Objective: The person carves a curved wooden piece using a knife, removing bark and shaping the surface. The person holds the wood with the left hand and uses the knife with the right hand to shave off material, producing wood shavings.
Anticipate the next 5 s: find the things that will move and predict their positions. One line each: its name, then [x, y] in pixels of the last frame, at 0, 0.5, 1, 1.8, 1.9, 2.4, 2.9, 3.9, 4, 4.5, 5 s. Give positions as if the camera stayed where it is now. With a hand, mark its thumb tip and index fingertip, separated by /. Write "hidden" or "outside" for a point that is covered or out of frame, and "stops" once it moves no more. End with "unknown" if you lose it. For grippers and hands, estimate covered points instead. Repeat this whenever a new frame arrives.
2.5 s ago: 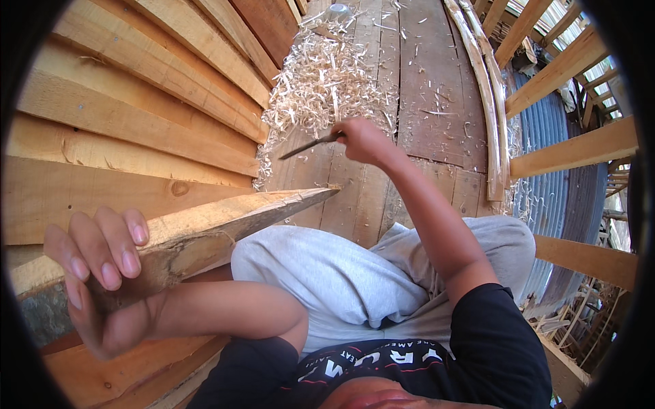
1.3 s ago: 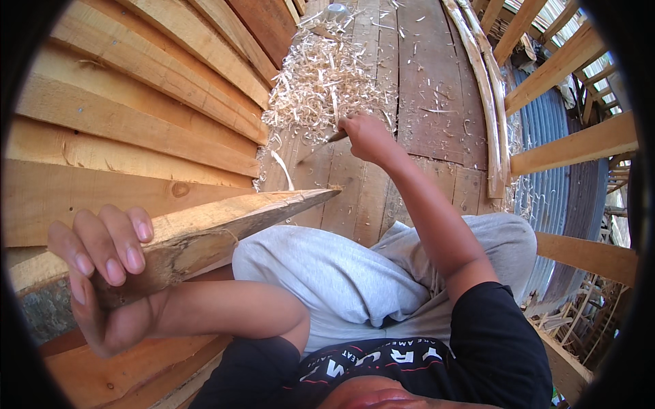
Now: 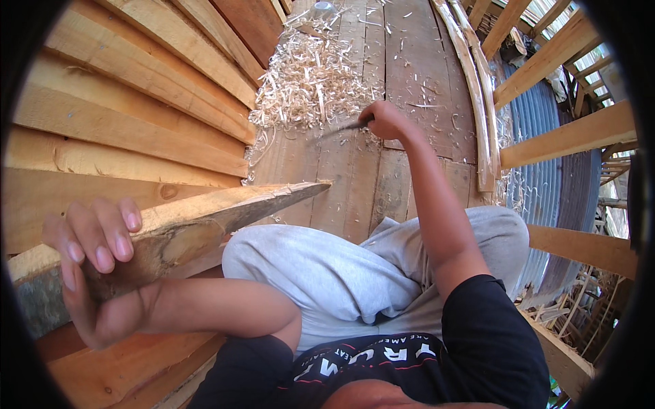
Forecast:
curved wooden piece with bark: [179, 235] [182, 234] [180, 233] [179, 231] [179, 231] [182, 233] [180, 233] [176, 254] [175, 253] stops
knife with dark handle: [350, 127] [376, 116] [404, 94] [405, 129] [410, 89] [389, 133] [375, 144] [300, 178] [298, 179] [283, 165] [285, 157]
left hand: [73, 275]/[74, 255] [76, 269]/[76, 252] [77, 267]/[77, 250] [75, 261]/[76, 241] [75, 261]/[76, 241] [74, 265]/[77, 244] [78, 272]/[78, 253] [82, 306]/[78, 284] stops
right hand: [373, 125]/[361, 122] [408, 122]/[394, 115] [433, 104]/[418, 94] [429, 114]/[417, 111] [432, 98]/[422, 90] [414, 121]/[398, 119] [400, 130]/[388, 126] [321, 166]/[311, 164] [318, 168]/[308, 166] [307, 158]/[304, 156] [305, 154]/[301, 150]

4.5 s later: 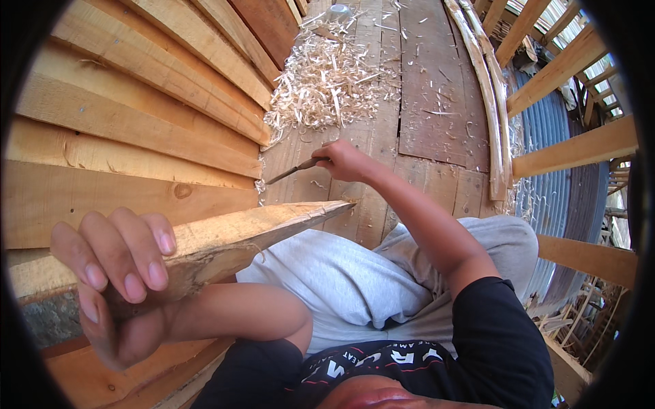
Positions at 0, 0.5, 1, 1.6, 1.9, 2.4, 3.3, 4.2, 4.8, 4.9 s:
curved wooden piece with bark: [200, 253] [198, 253] [197, 251] [197, 254] [202, 252] [199, 253] [191, 233] [169, 162] [163, 162] [165, 156]
knife with dark handle: [298, 168] [300, 159] [315, 130] [324, 122] [308, 143] [347, 125] [343, 124] [311, 134] stops
left hand: [96, 305]/[92, 281] [96, 309]/[92, 284] [95, 303]/[91, 280] [94, 304]/[92, 283] [94, 303]/[91, 282] [94, 303]/[91, 282] [72, 241]/[81, 217] [90, 138]/[84, 128] [105, 150]/[101, 126] [106, 148]/[102, 125]
right hand: [322, 161]/[319, 159] [321, 157]/[316, 153] [343, 131]/[339, 123] [348, 126]/[350, 121] [329, 146]/[328, 140] [370, 131]/[366, 124] [366, 124]/[364, 118] [317, 137]/[320, 148] [319, 143]/[324, 155] [317, 142]/[324, 144]

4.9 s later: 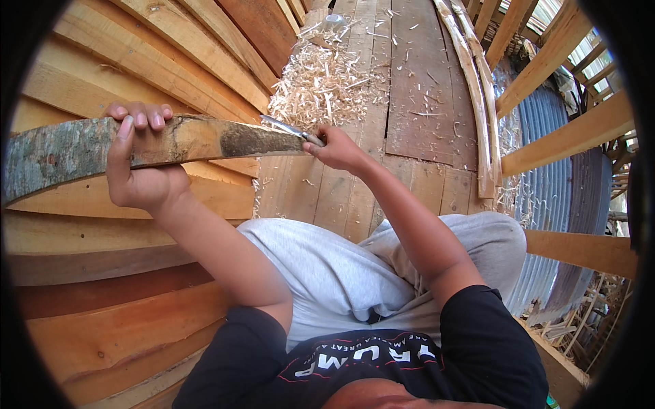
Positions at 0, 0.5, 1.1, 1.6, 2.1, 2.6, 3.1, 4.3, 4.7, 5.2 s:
curved wooden piece with bark: [168, 141] [169, 139] [182, 132] [185, 134] [180, 112] [178, 105] [172, 115] [161, 125] stops
knife with dark handle: [303, 135] [302, 141] [287, 135] [283, 132] [292, 124] [293, 125] [295, 130] [310, 99] [295, 132] [303, 105]
left hand: [124, 131]/[122, 115] [132, 120]/[126, 105] [153, 120]/[138, 98] [170, 121]/[148, 92] [212, 106]/[182, 71] [215, 99]/[181, 59] [202, 120]/[175, 78] [189, 127]/[159, 89] [187, 126]/[158, 88] [179, 142]/[155, 95]
right hand: [307, 142]/[315, 145] [305, 138]/[311, 148] [299, 128]/[303, 153] [298, 126]/[304, 153] [315, 122]/[311, 143] [312, 117]/[315, 142] [313, 116]/[319, 144] [322, 99]/[313, 129] [311, 122]/[318, 147] [311, 104]/[313, 125]

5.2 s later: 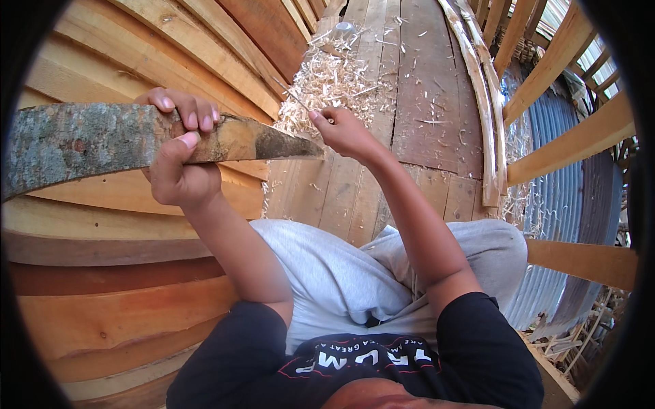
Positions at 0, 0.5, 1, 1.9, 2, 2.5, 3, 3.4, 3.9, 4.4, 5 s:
knife with dark handle: [310, 111] [290, 121] [297, 130] [358, 124] [364, 118] [336, 108] [310, 145] [299, 136] [304, 140] stops
left hand: [187, 145]/[167, 104] [191, 145]/[173, 101] [192, 146]/[174, 101] [183, 146]/[167, 104] [181, 144]/[164, 105] [177, 144]/[162, 106] [178, 144]/[160, 105] [189, 133]/[169, 93] [189, 130]/[169, 93] [176, 135]/[159, 105] [180, 135]/[160, 104]
right hand: [317, 111]/[320, 131] [298, 128]/[313, 155] [299, 130]/[320, 153] [352, 113]/[364, 130] [360, 106]/[368, 126] [337, 111]/[341, 127] [319, 147]/[319, 163] [314, 132]/[314, 151] [317, 125]/[323, 157] [318, 139]/[320, 156] [314, 131]/[324, 155]

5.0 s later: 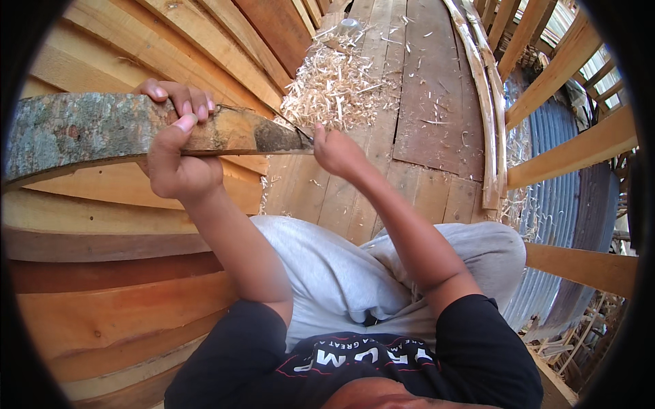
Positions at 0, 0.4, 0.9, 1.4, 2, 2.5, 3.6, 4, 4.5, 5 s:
curved wooden piece with bark: [168, 120] [166, 121] [169, 123] [170, 128] [173, 119] [173, 126] [157, 129] [158, 128] [160, 128] [165, 125]
left hand: [182, 127]/[161, 93] [174, 127]/[157, 95] [179, 134]/[161, 92] [180, 141]/[161, 97] [185, 128]/[163, 89] [187, 138]/[169, 95] [167, 136]/[150, 104] [171, 137]/[153, 101] [169, 131]/[151, 100] [176, 132]/[157, 95]
right hand: [316, 128]/[325, 152] [311, 135]/[322, 157] [324, 128]/[323, 146] [324, 128]/[326, 152] [324, 124]/[327, 151] [321, 125]/[326, 150] [309, 135]/[324, 158] [317, 145]/[328, 164] [302, 139]/[317, 162] [304, 134]/[319, 159]

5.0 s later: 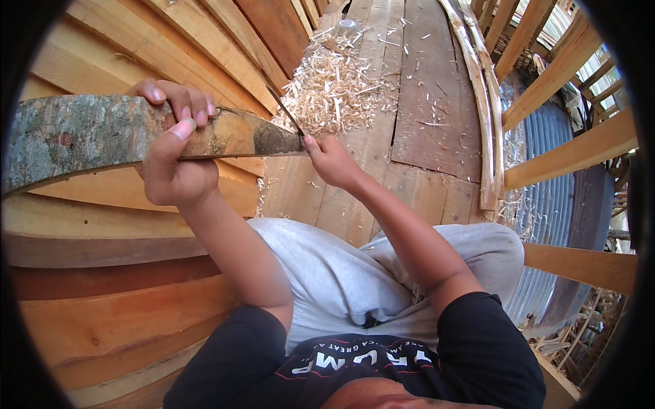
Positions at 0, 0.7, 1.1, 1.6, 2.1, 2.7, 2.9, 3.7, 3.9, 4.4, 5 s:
knife with dark handle: [299, 130] [311, 100] [306, 134] [298, 134] [301, 137] [325, 152] [304, 106] [301, 133] [297, 135] [300, 136] [316, 135]
left hand: [179, 132]/[158, 93] [177, 140]/[157, 101] [176, 134]/[155, 97] [165, 138]/[146, 102] [167, 132]/[148, 102] [170, 136]/[150, 99] [170, 138]/[151, 101] unknown
right hand: [304, 136]/[318, 162] [314, 108]/[327, 135] [314, 140]/[323, 162] [305, 136]/[321, 160] [306, 140]/[317, 162] [325, 149]/[337, 164] [309, 119]/[320, 145] [308, 139]/[320, 160] [304, 130]/[319, 153] [312, 139]/[328, 155] [326, 132]/[324, 148]

